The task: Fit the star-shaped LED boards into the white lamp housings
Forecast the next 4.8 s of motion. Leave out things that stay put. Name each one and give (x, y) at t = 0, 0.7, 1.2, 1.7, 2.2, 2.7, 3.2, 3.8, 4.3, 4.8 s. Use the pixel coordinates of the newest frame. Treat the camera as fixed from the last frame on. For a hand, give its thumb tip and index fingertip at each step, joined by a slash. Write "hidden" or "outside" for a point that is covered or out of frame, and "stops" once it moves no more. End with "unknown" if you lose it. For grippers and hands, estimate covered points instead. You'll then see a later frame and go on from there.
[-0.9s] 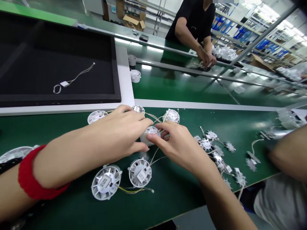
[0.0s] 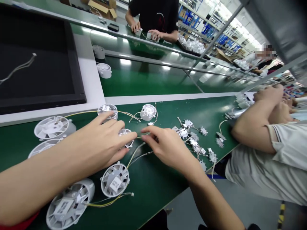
white round lamp housing: (126, 138) (118, 144) stops
star-shaped LED board: hidden (183, 132) (138, 119) (132, 118) (133, 128) (129, 131) (129, 139) (127, 146) (122, 127) (118, 124)
left hand: (126, 145)/(127, 145) (133, 149)/(138, 133) (141, 142)/(146, 104) (131, 125)/(143, 113) (136, 133)/(143, 121) (135, 137)/(137, 128) (133, 146)/(139, 137) (132, 150)/(140, 142) (131, 127)/(133, 126) (125, 120)/(129, 123)
right hand: (147, 134)/(142, 136) (197, 114)/(201, 121) (181, 78)/(187, 91) (165, 92)/(169, 87) (141, 128)/(137, 132) (138, 131)/(135, 134) (132, 133)/(138, 148) (130, 154)/(134, 155) (138, 128)/(127, 136) (139, 128)/(121, 128)

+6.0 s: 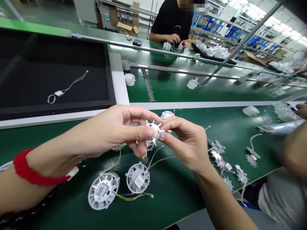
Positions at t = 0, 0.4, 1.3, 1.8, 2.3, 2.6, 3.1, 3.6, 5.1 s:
star-shaped LED board: (153, 132) (151, 131) (154, 129) (165, 135) (158, 128) (163, 129) (156, 129) (160, 127) (152, 136)
left hand: (166, 133)/(166, 127) (159, 140)/(163, 127) (161, 132)/(167, 122) (172, 134)/(177, 126) (163, 131)/(172, 123) (165, 126)/(170, 133) (164, 132)/(166, 125) (162, 129)/(166, 126) (148, 136)/(147, 129)
right hand: (155, 134)/(157, 135) (152, 134)/(156, 135) (152, 136)/(158, 131) (168, 134)/(164, 133) (164, 127)/(159, 130) (165, 127)/(162, 132) (161, 128)/(158, 133) (157, 138)/(164, 127) (153, 135)/(165, 145)

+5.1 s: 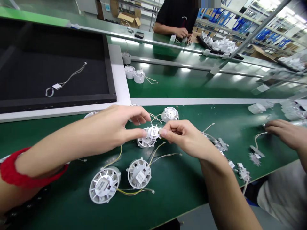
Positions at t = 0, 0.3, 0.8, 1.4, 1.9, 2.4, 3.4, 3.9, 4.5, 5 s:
white round lamp housing: (146, 140) (147, 138) (147, 138) (146, 138) (147, 137) (151, 134) (166, 130) (159, 122) (144, 134) (144, 128)
star-shaped LED board: (153, 132) (148, 136) (148, 136) (147, 136) (147, 136) (149, 129) (155, 131) (158, 132) (144, 132) (144, 127)
left hand: (149, 132)/(149, 125) (146, 145)/(148, 132) (145, 145)/(147, 133) (144, 143)/(148, 132) (149, 148)/(150, 135) (160, 145)/(163, 128) (158, 140)/(185, 126) (157, 136)/(171, 107) (139, 111)/(137, 112) (143, 139)/(147, 128)
right hand: (155, 131)/(166, 141) (146, 136)/(164, 143) (147, 135)/(165, 143) (147, 137)/(163, 143) (158, 132)/(156, 137) (173, 131)/(160, 134) (159, 138)/(164, 113) (158, 141)/(161, 113) (148, 132)/(151, 140) (154, 128)/(154, 113)

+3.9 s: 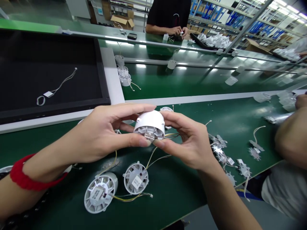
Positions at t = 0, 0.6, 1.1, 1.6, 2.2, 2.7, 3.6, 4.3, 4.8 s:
white round lamp housing: (150, 125) (140, 137) (139, 131) (143, 125) (153, 114) stops
white round lamp housing: hidden (130, 115) (128, 110) (135, 120) (144, 134) (137, 135) (141, 137) stops
white round lamp housing: (167, 112) (167, 112) (163, 115) (182, 101) (143, 104) stops
star-shaped LED board: (150, 135) (140, 135) (139, 130) (143, 124) (153, 112) stops
loose wire with white label: hidden hidden hidden hidden hidden hidden hidden (180, 132) (188, 105)
left hand: (150, 139)/(161, 109) (131, 114)/(131, 115) (139, 142)/(142, 130) (140, 130)/(149, 123) (141, 145)/(161, 116) (137, 142)/(142, 127) (140, 149)/(143, 137) (152, 141)/(145, 131) (145, 140)/(146, 131)
right hand: (150, 144)/(151, 115) (143, 135)/(147, 142) (150, 130)/(149, 115) (176, 105)/(178, 94) (147, 143)/(146, 146) (149, 132)/(150, 138) (186, 130)/(191, 126) (190, 129)/(186, 127) (191, 109)/(192, 115)

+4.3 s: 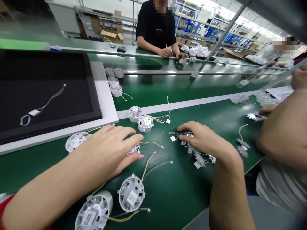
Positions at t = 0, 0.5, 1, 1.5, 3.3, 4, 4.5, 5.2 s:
star-shaped LED board: hidden (180, 137) (155, 142) (148, 137) hidden (92, 146) (132, 131) (121, 141)
loose wire with white label: (174, 138) (176, 113) (181, 107) (181, 109) (141, 95) (92, 103) (48, 109) (48, 109)
left hand: (144, 152)/(138, 142) (138, 151)/(139, 142) (145, 150)/(152, 133) (143, 140)/(141, 134) unknown
right hand: (182, 134)/(179, 133) (180, 116)/(181, 121) (165, 117)/(171, 123) (156, 122)/(164, 126) (141, 97)/(131, 91) (90, 132)/(98, 142) (137, 117)/(142, 119) (132, 135)/(132, 149)

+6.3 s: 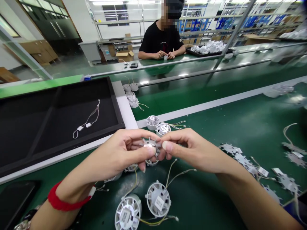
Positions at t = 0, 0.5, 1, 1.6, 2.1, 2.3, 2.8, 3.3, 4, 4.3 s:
star-shaped LED board: (151, 148) (154, 157) (154, 145) (152, 153) stops
left hand: (159, 150)/(167, 145) (159, 164)/(163, 151) (158, 144)/(157, 133) (154, 164)/(151, 147) (156, 163)/(152, 149) (154, 162)/(151, 149) (157, 164)/(155, 150) (155, 165)/(155, 148) (153, 159)/(150, 153) (151, 160)/(151, 151)
right hand: (155, 148)/(158, 159) (154, 155)/(165, 163) (157, 146)/(162, 154) (150, 154)/(164, 156) (150, 152)/(163, 153) (153, 152)/(163, 153) (162, 146)/(162, 153) (165, 148)/(164, 154) (163, 152)/(164, 156) (164, 151)/(160, 150)

